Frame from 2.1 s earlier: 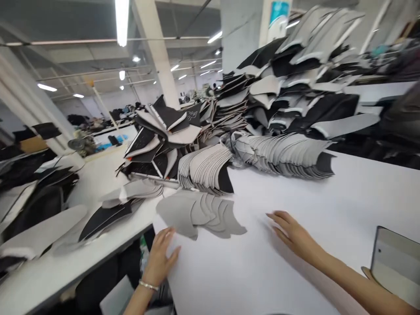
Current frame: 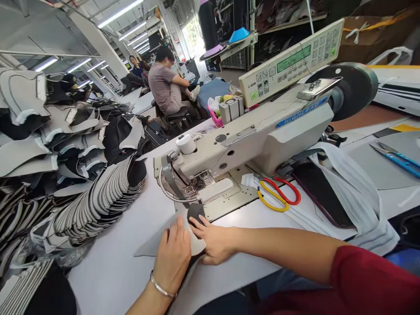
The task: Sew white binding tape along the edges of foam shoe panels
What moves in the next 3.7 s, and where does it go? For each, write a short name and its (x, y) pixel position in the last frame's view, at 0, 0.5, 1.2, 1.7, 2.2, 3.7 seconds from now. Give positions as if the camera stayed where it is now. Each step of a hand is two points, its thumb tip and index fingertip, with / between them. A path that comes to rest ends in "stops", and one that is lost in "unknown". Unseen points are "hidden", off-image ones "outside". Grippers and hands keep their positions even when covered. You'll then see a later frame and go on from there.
black foam shoe panel: (195, 249) (198, 271) (196, 270) (198, 263) (201, 258) (177, 236)
grey mesh shoe panel: (157, 243) (167, 232) (167, 234) (171, 227) (173, 229) (179, 208)
left hand: (186, 237)/(186, 233) (190, 232)/(200, 223) (193, 233)/(202, 226) (198, 223)/(205, 217) (203, 218)/(209, 212) (206, 210)/(212, 210)
right hand: (200, 266)/(192, 250) (214, 256)/(202, 250) (212, 252)/(211, 247) (214, 237)/(215, 237) (216, 233)/(218, 234) (212, 250)/(206, 248)

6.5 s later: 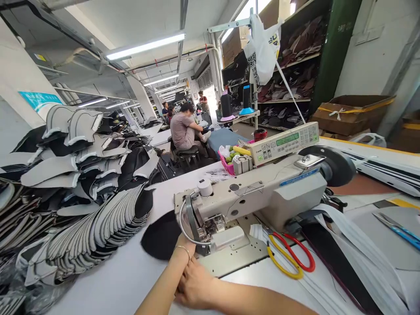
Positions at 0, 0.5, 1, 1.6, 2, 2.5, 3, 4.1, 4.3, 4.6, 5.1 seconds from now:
black foam shoe panel: (161, 236) outside outside outside outside outside outside outside outside outside outside
grey mesh shoe panel: hidden (161, 270) (161, 270) (161, 270) (161, 270) (162, 263) (163, 277) (172, 270) (172, 267) (172, 267) (186, 258)
white binding tape: (354, 258) (354, 258) (312, 289) outside outside outside outside (240, 304) (238, 300) (240, 300) (268, 303)
right hand: (177, 299)/(174, 280) (320, 297)/(321, 304) unknown

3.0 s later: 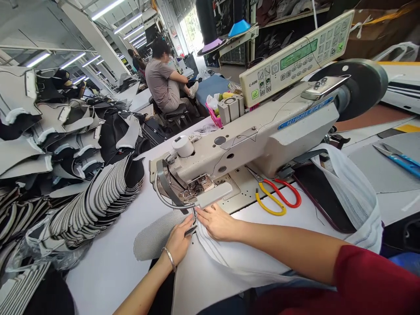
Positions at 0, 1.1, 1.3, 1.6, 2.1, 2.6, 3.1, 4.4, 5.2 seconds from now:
black foam shoe panel: (161, 289) (178, 275) (180, 274) (182, 275) (149, 274) (153, 283) (153, 283) (153, 283) (138, 289)
grey mesh shoe panel: (156, 236) (165, 229) (164, 227) (165, 226) (178, 216) (170, 215) (170, 215) (170, 215) (167, 212)
white binding tape: (230, 258) (228, 249) (227, 246) (228, 247) (255, 244) (243, 259) (236, 247) (355, 213) (355, 213)
red and yellow scissors: (274, 193) (274, 193) (274, 193) (274, 193) (274, 193) (274, 193) (272, 215) (267, 206) (269, 193)
left hand: (189, 235)/(197, 219) (206, 218)/(209, 213) (207, 216)/(210, 212) (206, 217)/(213, 214) (196, 232)/(205, 232) (209, 222)/(210, 225) (201, 225)/(203, 226) (224, 226)/(226, 220) (192, 221)/(194, 218)
right hand: (204, 226)/(196, 216) (208, 212)/(208, 212) (210, 212)/(209, 211) (211, 212)/(209, 212) (223, 216)/(219, 214) (254, 217)/(255, 221) (264, 221)/(259, 220) (274, 213)/(257, 200) (212, 217)/(210, 218)

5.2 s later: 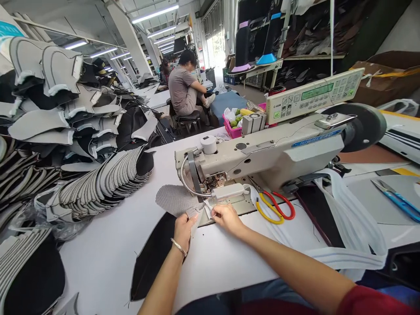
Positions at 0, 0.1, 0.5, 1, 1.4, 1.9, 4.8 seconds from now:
black foam shoe panel: (152, 255) (155, 256) (161, 245) (168, 233) (166, 201) (164, 187) hidden
grey mesh shoe panel: (177, 201) (177, 200) (179, 202) (179, 195) (186, 183) hidden hidden
black foam shoe panel: (41, 273) (41, 273) (41, 273) (41, 273) (41, 273) hidden (26, 314)
left hand: (198, 214)/(198, 213) (202, 215)/(202, 212) (203, 225)/(212, 223) (207, 220)/(215, 218) (196, 206)/(204, 206) (195, 204)/(200, 207) outside
right hand: (215, 216)/(212, 217) (214, 217)/(212, 219) (217, 218)/(213, 218) (216, 214)/(210, 216) (216, 212)/(206, 205) (216, 212)/(212, 212) (85, 292)/(87, 300)

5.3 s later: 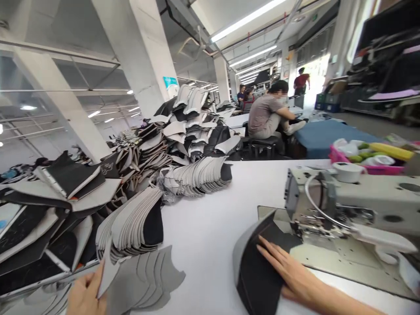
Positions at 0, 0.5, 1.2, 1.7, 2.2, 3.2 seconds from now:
black foam shoe panel: (262, 262) (281, 292) (314, 302) (312, 291) (315, 286) (312, 269)
grey mesh shoe panel: (177, 280) (269, 249) (273, 244) (273, 238) (276, 235) (272, 213)
right hand: (283, 280)/(258, 248) outside/(280, 303) (315, 313)/(308, 302) (318, 297)/(317, 290) (325, 291)/(326, 286) (321, 275)/(321, 275)

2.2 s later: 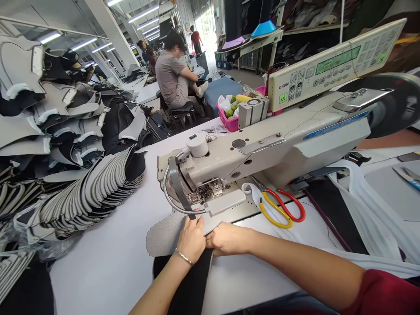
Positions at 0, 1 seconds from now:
black foam shoe panel: (190, 284) (186, 270)
grey mesh shoe panel: (171, 234) (164, 212)
left hand: (198, 231)/(203, 216) (193, 219)/(206, 220)
right hand: (214, 253)/(214, 248) (211, 240)/(212, 240)

